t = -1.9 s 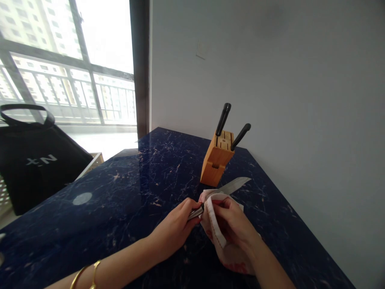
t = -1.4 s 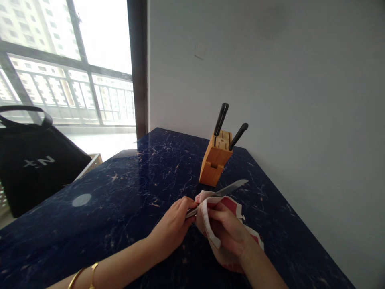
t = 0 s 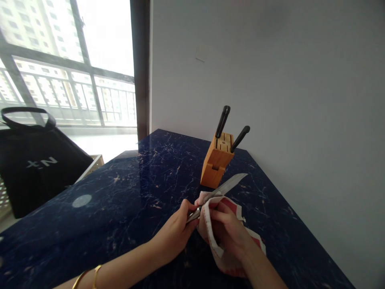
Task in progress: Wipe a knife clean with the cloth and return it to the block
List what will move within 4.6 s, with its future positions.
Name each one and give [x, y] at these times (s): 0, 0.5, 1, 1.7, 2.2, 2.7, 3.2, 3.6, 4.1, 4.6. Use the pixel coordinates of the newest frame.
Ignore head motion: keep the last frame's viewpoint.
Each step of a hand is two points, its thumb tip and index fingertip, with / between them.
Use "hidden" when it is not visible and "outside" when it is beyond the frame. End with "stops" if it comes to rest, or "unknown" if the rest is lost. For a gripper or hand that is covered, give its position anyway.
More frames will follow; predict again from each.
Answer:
right hand: [206, 210]/[204, 202] [204, 208]/[201, 203] [205, 205]/[201, 201] [209, 201]/[206, 199] [207, 202]/[203, 203] [205, 210]/[203, 203] stops

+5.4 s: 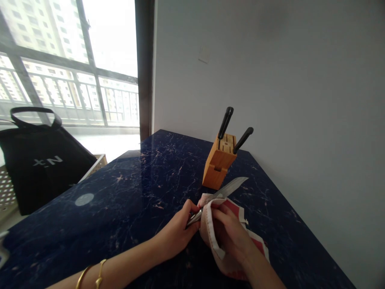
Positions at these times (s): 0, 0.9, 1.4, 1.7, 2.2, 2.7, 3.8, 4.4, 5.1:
right hand: [208, 210]/[206, 203] [208, 210]/[205, 202] [211, 204]/[207, 203] [219, 198]/[213, 194] [217, 198]/[213, 196] [219, 197]/[214, 194] [211, 203]/[207, 202] [206, 209]/[204, 207] [209, 211]/[208, 207]

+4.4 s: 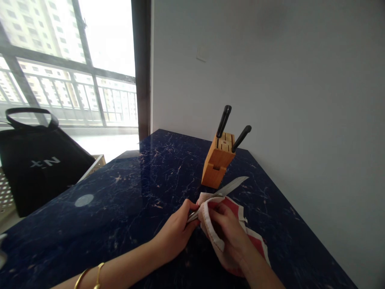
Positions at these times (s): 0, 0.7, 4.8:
red and white cloth: [227, 230] [227, 230] [232, 222]
right hand: [204, 208]/[202, 205] [208, 210]/[206, 205] [235, 190]/[232, 188]

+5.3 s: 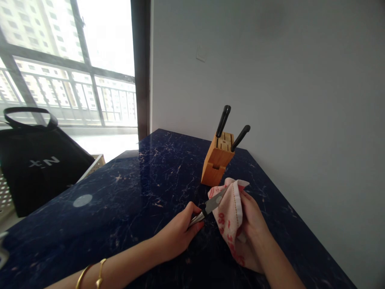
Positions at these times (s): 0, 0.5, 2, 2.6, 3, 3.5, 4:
kitchen knife with steel handle: [218, 199] [216, 198] [224, 186] [221, 184] [214, 182] [227, 184] [216, 178]
red and white cloth: [232, 219] [226, 219] [229, 224] [231, 223] [230, 226] [231, 228] [230, 231]
left hand: [201, 223]/[201, 219] [200, 221]/[200, 217] [201, 215]/[200, 220] [201, 217]/[201, 219] [201, 221]/[203, 205] [200, 219]/[203, 221] [194, 204]/[189, 215]
right hand: [235, 187]/[228, 187] [227, 190]/[222, 189] [218, 195]/[212, 192] [212, 198]/[208, 195] [201, 205]/[199, 202] [208, 204]/[205, 200] [211, 203]/[211, 206]

